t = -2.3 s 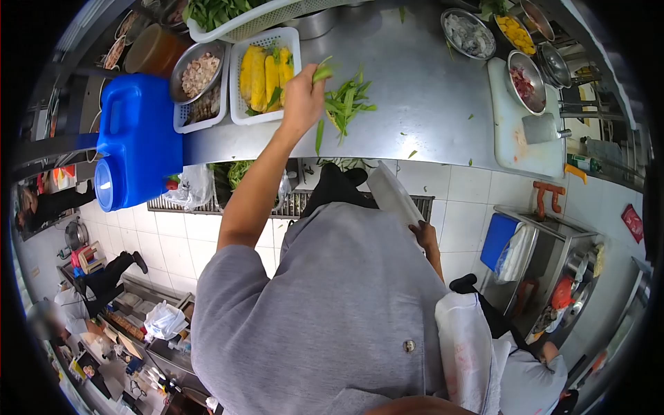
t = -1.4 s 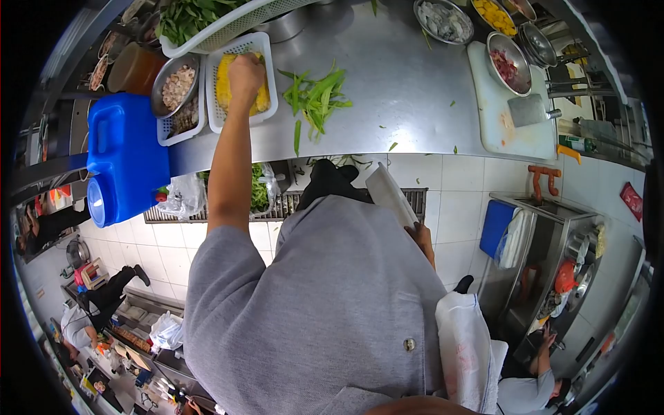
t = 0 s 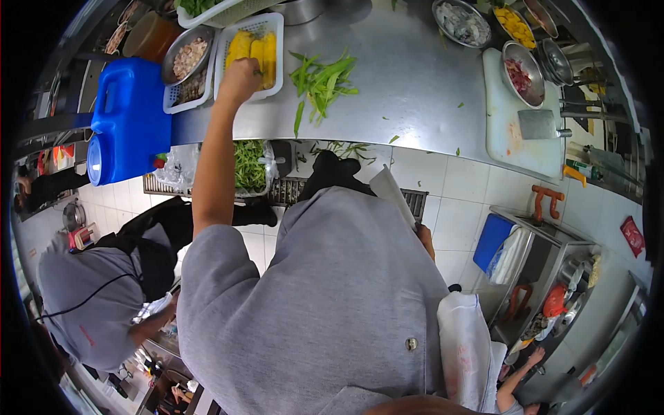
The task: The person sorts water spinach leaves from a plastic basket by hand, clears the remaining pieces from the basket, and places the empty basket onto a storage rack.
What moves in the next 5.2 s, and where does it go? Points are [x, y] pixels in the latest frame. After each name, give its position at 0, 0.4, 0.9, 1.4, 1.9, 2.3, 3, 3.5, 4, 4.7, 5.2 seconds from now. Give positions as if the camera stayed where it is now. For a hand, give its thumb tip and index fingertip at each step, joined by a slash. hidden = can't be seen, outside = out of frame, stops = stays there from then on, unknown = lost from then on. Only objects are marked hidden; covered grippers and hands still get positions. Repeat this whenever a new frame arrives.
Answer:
empty white plastic basket: [392, 195] [395, 199] [392, 216] [378, 218] [363, 222] [388, 250] [395, 329] [416, 360] [396, 376] outside outside
bunch of loose water spinach leaves: [323, 81] [331, 74] [351, 74] [322, 102] hidden hidden hidden hidden hidden hidden hidden
left hand: [257, 74]/[256, 68] [334, 85]/[324, 68] [361, 93]/[353, 89] [321, 116]/[314, 111] [241, 165]/[228, 156] [301, 179]/[304, 171] [421, 257]/[425, 238] [485, 354]/[481, 350] outside outside outside
right hand: [405, 228]/[413, 228] [403, 233]/[411, 232] [398, 246]/[406, 246] [391, 248]/[399, 244] [374, 251]/[384, 247] [373, 266]/[381, 265] [391, 333]/[386, 331] [408, 365]/[405, 361] [389, 383]/[386, 379] outside outside

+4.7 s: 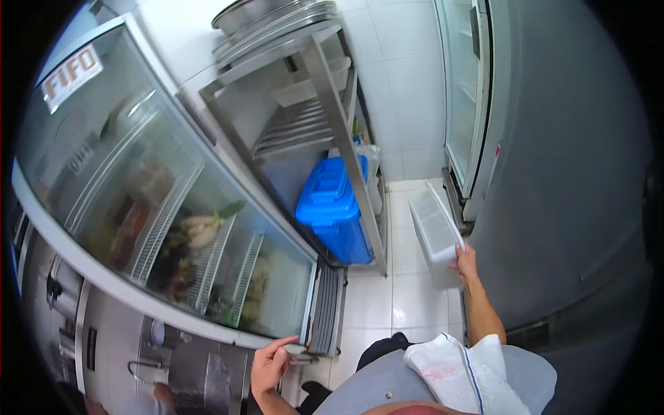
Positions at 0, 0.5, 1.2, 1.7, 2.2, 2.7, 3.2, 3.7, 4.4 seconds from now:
empty white plastic basket: [437, 234] [393, 6] [390, 32] [329, 61] hidden hidden hidden hidden hidden
left hand: [286, 347]/[296, 338] [307, 226]/[307, 224] [379, 123]/[376, 118] [325, 218]/[316, 227] [475, 125]/[458, 109] [352, 374]/[354, 370] [516, 239]/[495, 263] [567, 166]/[572, 143] outside
right hand: [457, 243]/[454, 245] [407, 12]/[412, 15] [404, 25]/[410, 23] [350, 45]/[347, 41] [342, 66]/[335, 57] [387, 207]/[388, 212] [276, 173]/[266, 167] [193, 158]/[197, 151] [295, 405]/[291, 414]

